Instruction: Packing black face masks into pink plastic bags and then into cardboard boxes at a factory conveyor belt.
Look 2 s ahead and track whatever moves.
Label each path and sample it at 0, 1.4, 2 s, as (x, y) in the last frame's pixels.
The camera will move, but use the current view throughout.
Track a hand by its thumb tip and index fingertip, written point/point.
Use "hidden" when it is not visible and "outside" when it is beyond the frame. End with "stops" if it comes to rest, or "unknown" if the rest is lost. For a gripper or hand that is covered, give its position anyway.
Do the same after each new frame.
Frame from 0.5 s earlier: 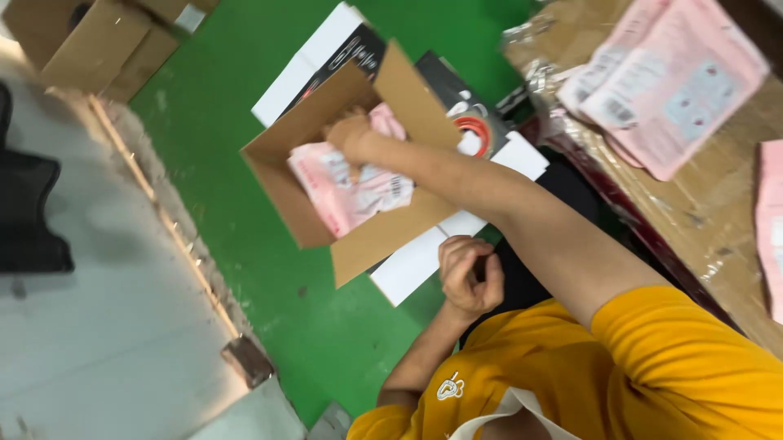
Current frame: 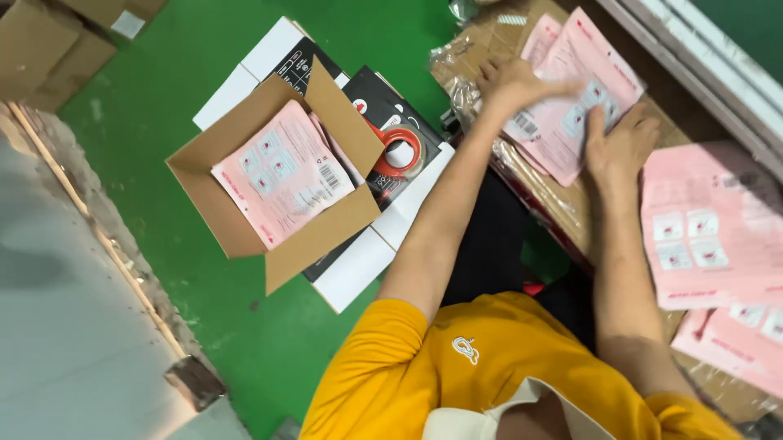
stack of pink mask bags: (570, 98) (352, 206) (343, 216)
cardboard box with white flaps: (279, 174) (342, 222) (333, 225)
left hand: (571, 98)/(513, 53) (348, 258)/(331, 204) (337, 233)/(330, 200)
right hand: (598, 120)/(644, 101) (351, 260)/(323, 217) (366, 204)/(349, 180)

